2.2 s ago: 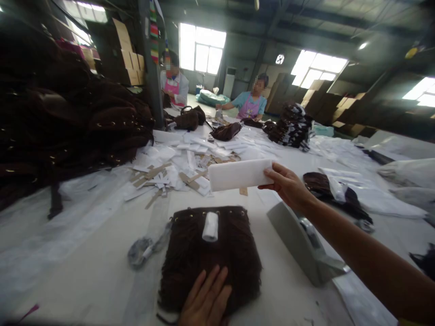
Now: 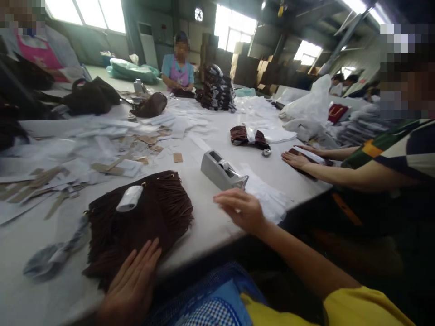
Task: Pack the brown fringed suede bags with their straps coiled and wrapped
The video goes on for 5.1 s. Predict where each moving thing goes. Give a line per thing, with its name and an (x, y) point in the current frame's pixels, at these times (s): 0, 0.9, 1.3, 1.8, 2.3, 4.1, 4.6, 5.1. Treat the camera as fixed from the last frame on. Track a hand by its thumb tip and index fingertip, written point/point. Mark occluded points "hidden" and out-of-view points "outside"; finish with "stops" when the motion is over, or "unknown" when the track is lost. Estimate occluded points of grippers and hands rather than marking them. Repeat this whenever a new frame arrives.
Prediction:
brown fringed suede bag: (139, 225) (139, 225) (139, 225) (139, 225) (139, 225) (133, 211) (140, 210) (151, 211)
white tissue paper strip: hidden (263, 182) (206, 170) (155, 229) (146, 227) (120, 209) (141, 212) (151, 211)
left hand: (151, 268)/(161, 247) (153, 267)/(159, 246) (151, 243)/(155, 227) (139, 242)/(146, 227) (136, 250)/(147, 239) (124, 265)/(141, 237) (129, 237)/(129, 212) (147, 234)/(158, 213)
right hand: (221, 204)/(213, 200) (250, 161)/(248, 162) (195, 161)/(196, 166) (168, 197)/(182, 209) (160, 162)/(170, 153) unknown

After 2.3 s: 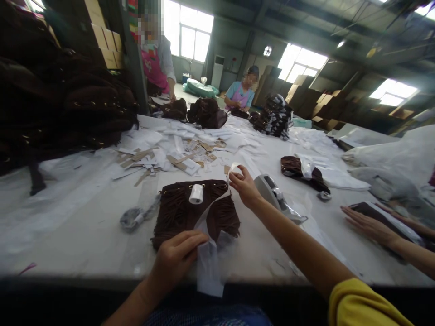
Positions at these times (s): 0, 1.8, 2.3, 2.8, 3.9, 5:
brown fringed suede bag: (196, 213) (200, 208) (203, 209) (212, 213) (211, 207) (211, 207)
white tissue paper strip: (207, 226) (191, 202) (204, 211) (213, 214) (212, 205) (211, 212)
left hand: (198, 244)/(208, 239) (183, 252)/(204, 234) (193, 229)/(203, 208) (207, 234)/(220, 219) (203, 243)/(219, 229) (202, 243)/(216, 226)

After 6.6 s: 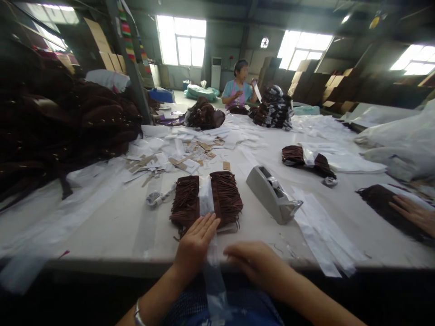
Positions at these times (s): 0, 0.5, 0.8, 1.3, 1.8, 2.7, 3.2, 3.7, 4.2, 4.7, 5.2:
white tissue paper strip: (207, 203) (205, 201) (207, 201) (208, 203) (209, 208) (212, 210) (213, 213) (212, 213) (209, 209) stops
left hand: (205, 234)/(219, 220) (205, 232)/(218, 220) (205, 231)/(219, 220) (201, 234)/(217, 219) (201, 237)/(217, 224) (212, 235)/(218, 224) (211, 238)/(216, 227) (208, 240)/(215, 230) (205, 239)/(211, 232) (201, 237)/(207, 224) (202, 230)/(206, 218)
right hand: (230, 259)/(222, 256) (210, 185)/(209, 181) (215, 185)/(207, 181) (230, 241)/(222, 227) (214, 277)/(204, 269) (223, 310)/(215, 303) (231, 313)/(222, 307) (228, 296)/(219, 290) (225, 217)/(212, 216) (213, 197)/(207, 197) (208, 195)/(208, 197)

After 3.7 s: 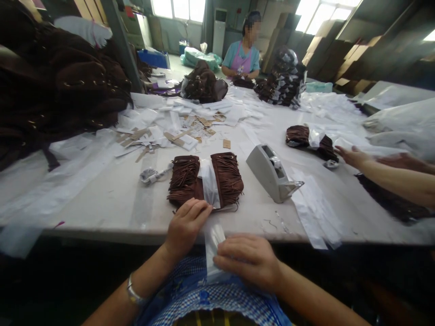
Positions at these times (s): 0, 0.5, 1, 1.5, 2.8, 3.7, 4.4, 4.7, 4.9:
white tissue paper strip: (210, 190) (208, 187) (208, 186) (207, 188) (207, 181) stops
small piece of clear tape: hidden hidden hidden hidden hidden (299, 190) (257, 181) (207, 161) (202, 163)
left hand: (205, 215)/(213, 207) (203, 215)/(209, 208) (198, 213)/(205, 201) (200, 207)/(204, 195) (213, 196)/(213, 179) stops
right hand: (224, 267)/(215, 261) (225, 195)/(211, 193) (212, 175)/(206, 174) (206, 172)/(206, 175) (272, 158)/(270, 155) (307, 190)/(301, 193) (265, 182)/(257, 182) (210, 168)/(212, 167) (203, 165)/(205, 164)

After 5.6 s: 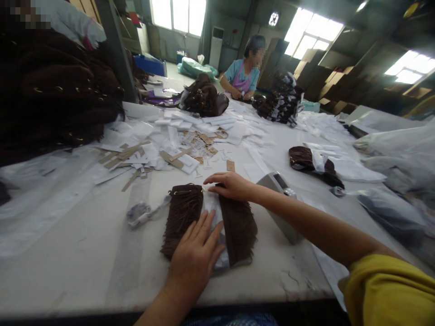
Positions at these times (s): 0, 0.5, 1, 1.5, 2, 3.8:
left hand: (220, 243)/(223, 224) (172, 247)/(174, 237) (143, 220)/(145, 229) (178, 215)/(189, 214) (143, 222)/(150, 220) (139, 255)/(147, 248)
right hand: (210, 186)/(204, 181) (245, 255)/(235, 241) (223, 280)/(211, 255) (225, 280)/(213, 256) (228, 277)/(215, 257) (259, 227)/(252, 216)

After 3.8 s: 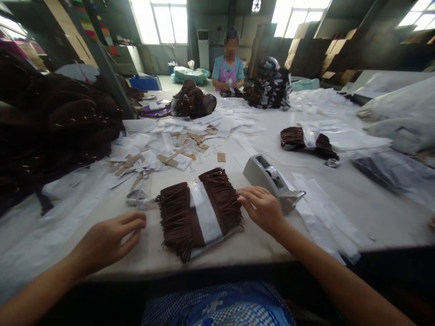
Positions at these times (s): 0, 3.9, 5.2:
brown fringed suede bag: (200, 213) (309, 141) (309, 141)
right hand: (238, 201)/(233, 193) (253, 136)/(255, 144) (188, 98)/(187, 99)

